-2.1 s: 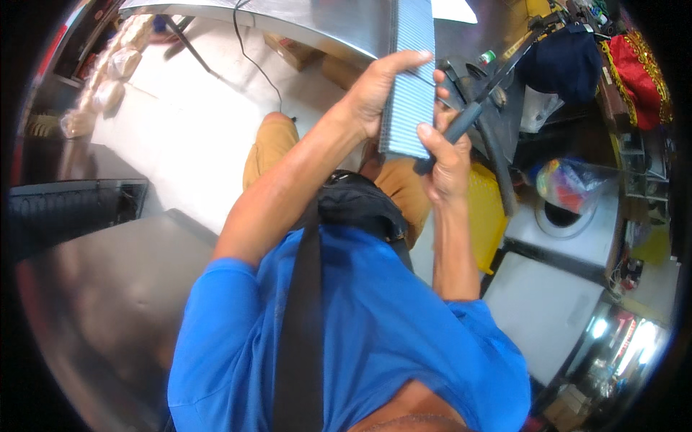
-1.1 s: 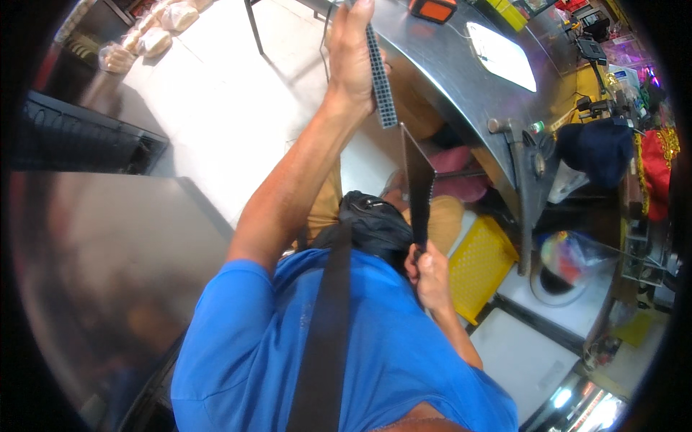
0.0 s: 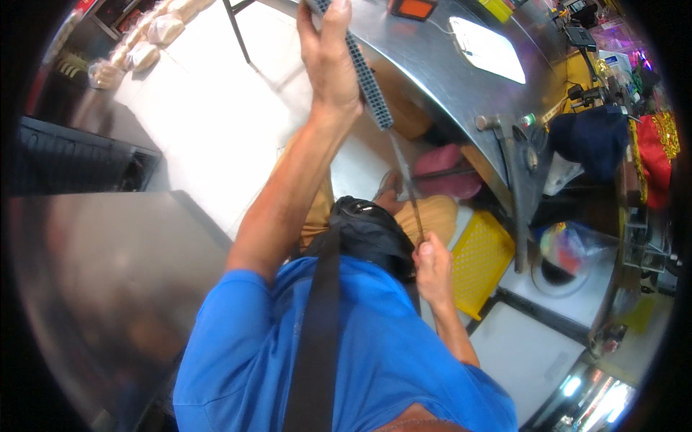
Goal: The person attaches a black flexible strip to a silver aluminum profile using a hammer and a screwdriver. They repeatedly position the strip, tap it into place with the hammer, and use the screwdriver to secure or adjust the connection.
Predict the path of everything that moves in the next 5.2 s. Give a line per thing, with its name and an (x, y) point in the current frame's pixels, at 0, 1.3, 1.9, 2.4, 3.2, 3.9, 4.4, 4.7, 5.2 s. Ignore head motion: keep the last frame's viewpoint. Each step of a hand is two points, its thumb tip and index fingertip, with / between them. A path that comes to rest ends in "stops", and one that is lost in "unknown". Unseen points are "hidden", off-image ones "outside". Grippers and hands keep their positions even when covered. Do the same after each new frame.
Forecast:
light blue corrugated plastic strip: (344, 38) (265, 11) (246, 22) (252, 17) (246, 18) (343, 78) (364, 77) (363, 80) (364, 69)
black cleaver with serrated back: (412, 200) (401, 182) (393, 176) (387, 183) (398, 186) (479, 201) (511, 223) (501, 152) (486, 113)
left hand: (339, 6)/(338, 5) (274, 7)/(290, 15) (241, 23)/(269, 20) (241, 29)/(284, 8) (279, 30)/(284, 4) (394, 85)/(384, 71) (394, 79)/(392, 80) (397, 81)/(394, 81) (410, 84)/(401, 77)
right hand: (424, 240)/(420, 253) (418, 224)/(420, 232) (416, 220)/(420, 225) (417, 225)/(427, 228) (431, 229)/(441, 241) (490, 240)/(498, 263) (509, 247)/(504, 257) (477, 186)/(471, 178) (468, 139)/(477, 139)

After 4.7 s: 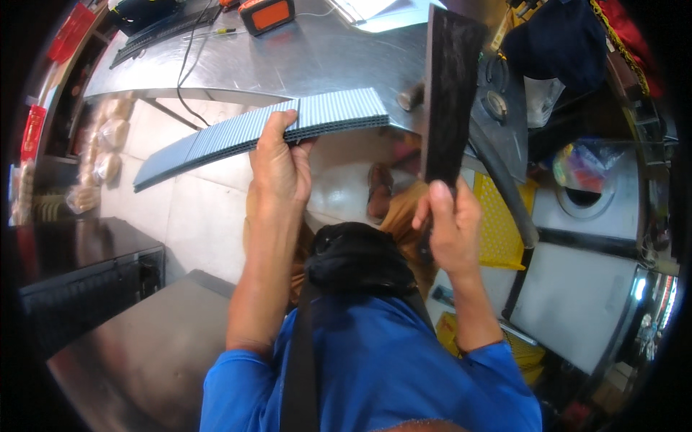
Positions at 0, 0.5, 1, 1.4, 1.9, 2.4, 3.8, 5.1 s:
light blue corrugated plastic strip: (254, 130) (251, 117) (263, 106) (258, 87) (263, 90) (259, 90) (272, 75) (272, 75)
black cleaver with serrated back: (447, 124) (406, 85) (404, 80) (417, 84) (425, 93) (429, 95) (419, 97) (434, 106)
left hand: (286, 110)/(288, 109) (303, 104)/(296, 97) (346, 168)/(333, 148) (357, 123)/(355, 68) (357, 126)/(367, 64) (359, 125)/(369, 65) (375, 119)/(376, 75) (376, 104)/(378, 83)
right hand: (429, 184)/(424, 170) (398, 130)/(409, 123) (399, 119)/(418, 100) (404, 126)/(416, 121) (409, 129)/(424, 109) (411, 130)/(424, 118) (394, 143)/(419, 137) (406, 143)/(431, 135)

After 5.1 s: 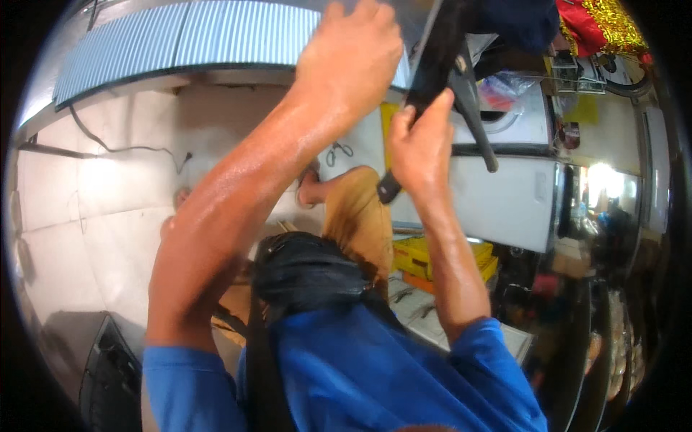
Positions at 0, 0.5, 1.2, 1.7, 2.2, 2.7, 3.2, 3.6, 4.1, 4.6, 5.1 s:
light blue corrugated plastic strip: (232, 35) (232, 35) (232, 35) (232, 35) (232, 35) (232, 35) (232, 35) (232, 35) (216, 26) (222, 10) (146, 102)
black cleaver with serrated back: (430, 67) (432, 71) (422, 63) (425, 64) (422, 59) (420, 62) (429, 57) (473, 66) (453, 85) (449, 46) (357, 102)
left hand: (373, 65)/(374, 42) (371, 68)/(373, 40) (374, 67)/(373, 42) (371, 79)/(378, 41) (368, 79)/(373, 40) (367, 59)/(367, 41) (368, 80)/(374, 37) (356, 80)/(365, 33) (341, 68)/(348, 36) (345, 57)/(346, 15) (259, 132)/(205, 104)
right hand: (403, 102)/(426, 94) (398, 104)/(420, 99) (400, 104)/(423, 95) (400, 107)/(424, 97) (398, 106)/(424, 94) (399, 102)/(423, 92) (395, 101)/(419, 94) (449, 88)/(457, 83) (419, 121)/(432, 98) (390, 75)/(424, 50) (315, 224)/(360, 142)

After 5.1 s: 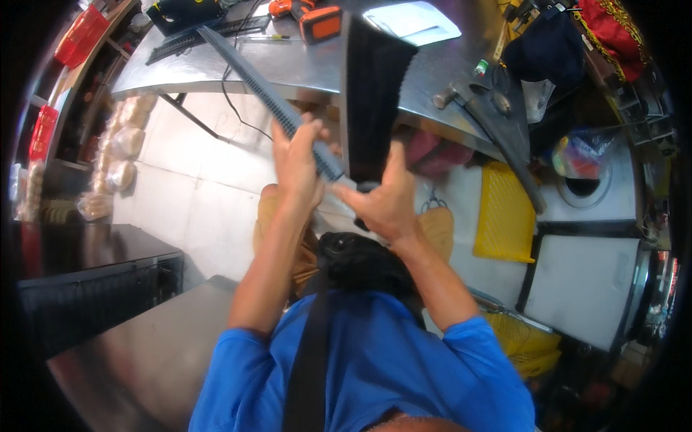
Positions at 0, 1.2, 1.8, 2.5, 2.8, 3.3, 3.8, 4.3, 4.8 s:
light blue corrugated plastic strip: (270, 99) (403, 52) (393, 46) (386, 48) (387, 46) (386, 44) (345, 36) stops
black cleaver with serrated back: (371, 113) (410, 108) (398, 114) (392, 114) (388, 111) (383, 105) (396, 118) (405, 133) (401, 138)
claw hammer with dark handle: (495, 135) (495, 135) (495, 135) (495, 135) (495, 135) (495, 135) (495, 135) (500, 116) (502, 106)
left hand: (316, 121)/(300, 108) (336, 89)/(331, 72) (339, 92)/(341, 68) (340, 91)/(342, 68) (340, 90)/(341, 69) (341, 90)/(339, 67) (417, 99)/(408, 90) (429, 93)/(401, 97) (442, 95)/(405, 99)
right hand: (336, 183)/(375, 140) (426, 154)/(429, 114) (425, 161)/(413, 102) (429, 166)/(408, 107) (432, 165)/(406, 102) (433, 156)/(400, 92) (420, 147)/(413, 126) (415, 148)/(414, 118) (484, 120)/(493, 102)

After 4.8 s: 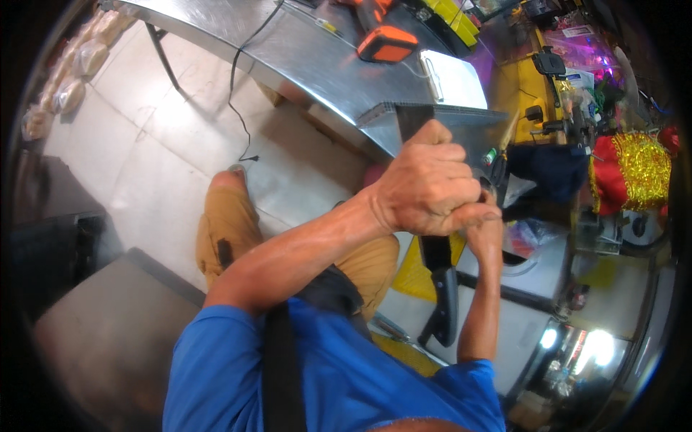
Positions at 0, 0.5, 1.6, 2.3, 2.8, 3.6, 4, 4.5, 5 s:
claw hammer with dark handle: (489, 194) (523, 164) (510, 120) (532, 115) (540, 107) (507, 121) (510, 170) (492, 191) (473, 211)
left hand: (491, 224)/(452, 202) (490, 210)/(456, 198) (493, 207)/(458, 196) (492, 202)/(454, 195) (491, 207)/(453, 198) (489, 203)/(452, 197) (487, 208)/(452, 198) (483, 226)/(449, 210) (457, 207)/(443, 178)
right hand: (470, 204)/(484, 189) (505, 167)/(525, 155) (499, 122)/(517, 91) (505, 122)/(526, 89) (509, 114)/(529, 84) (495, 126)/(514, 88) (492, 159)/(497, 144) (453, 171)/(463, 154) (438, 282)/(438, 252)

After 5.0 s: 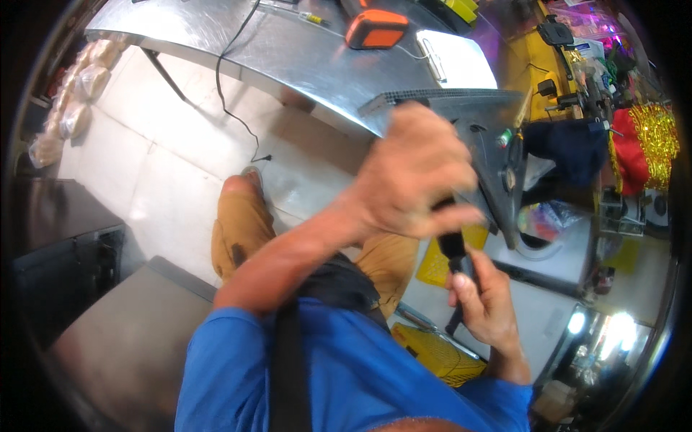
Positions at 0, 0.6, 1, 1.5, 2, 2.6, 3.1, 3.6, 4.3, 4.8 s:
light blue corrugated plastic strip: (454, 103) (462, 110) (465, 110) (467, 128) (476, 128) (457, 122) (423, 112) (422, 121) (419, 153) (432, 154)
black cleaver with serrated back: (447, 227) (452, 199) (457, 196) (472, 243) (501, 232) (455, 230) (528, 202) (472, 163) (493, 230) (440, 282)
left hand: (468, 199)/(450, 168) (397, 131)/(404, 107) (396, 131)/(406, 108) (387, 161)/(416, 140) (394, 149)/(415, 135) (382, 142)/(398, 120) (378, 141)/(379, 110) (344, 100)/(372, 135) (398, 145)/(434, 183) (445, 162)/(443, 190)
right hand: (452, 279)/(453, 247) (479, 269)/(478, 270) (490, 261)/(488, 272) (509, 326)/(516, 293) (551, 291)/(558, 250) (478, 299)/(494, 264) (536, 289)/(541, 273) (430, 229)/(426, 227) (448, 287)/(430, 275) (429, 325)/(416, 322)

